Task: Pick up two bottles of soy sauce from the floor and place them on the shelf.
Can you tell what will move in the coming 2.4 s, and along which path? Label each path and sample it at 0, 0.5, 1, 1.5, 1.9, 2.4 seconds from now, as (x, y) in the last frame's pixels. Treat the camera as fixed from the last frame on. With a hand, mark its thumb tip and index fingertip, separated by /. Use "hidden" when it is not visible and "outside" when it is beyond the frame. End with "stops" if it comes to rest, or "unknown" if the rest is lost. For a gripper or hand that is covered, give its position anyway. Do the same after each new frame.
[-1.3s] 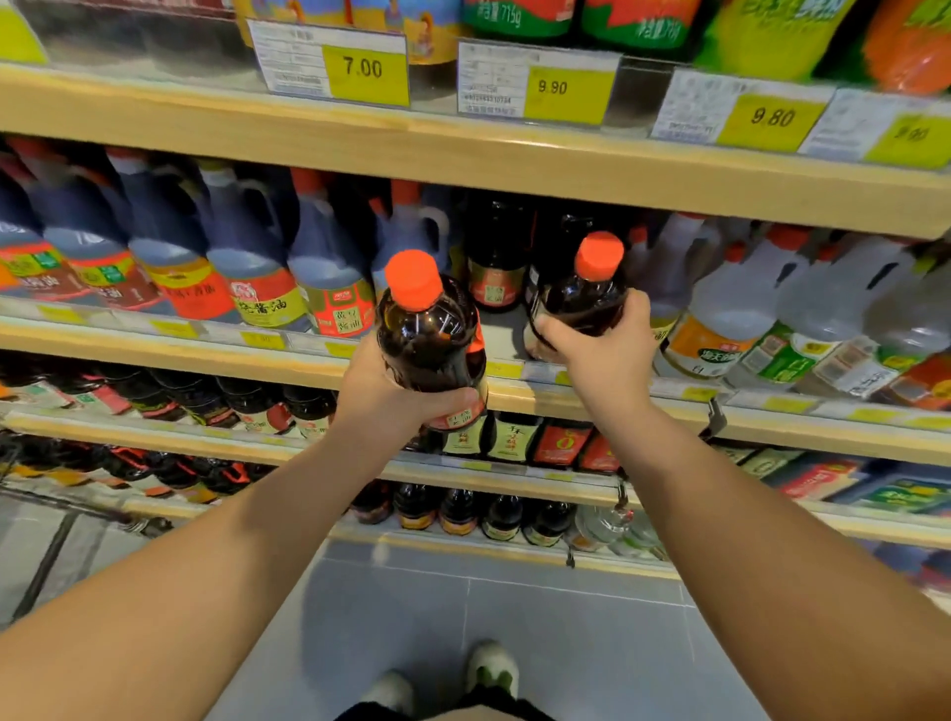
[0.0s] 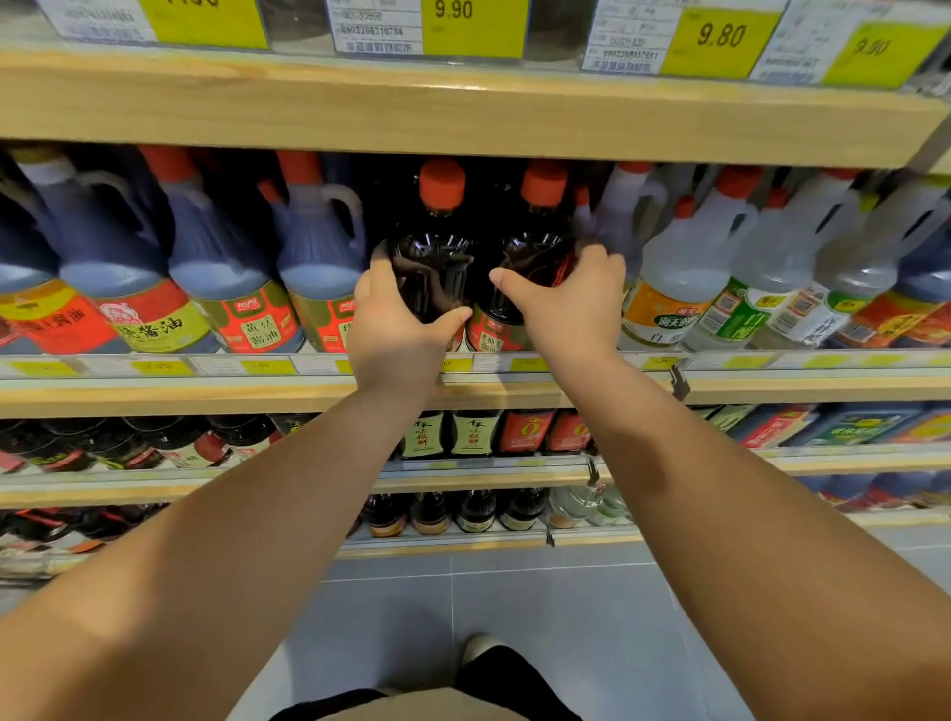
left hand: (467, 302)/(397, 262) (442, 304)/(379, 266) (457, 270)/(379, 211) (448, 270)/(384, 191) (447, 254)/(392, 185) (451, 272)/(383, 206)
right hand: (496, 259)/(562, 253) (506, 273)/(553, 267) (551, 264)/(563, 260) (571, 261)/(572, 247) (572, 255)/(574, 238) (543, 274)/(566, 230)

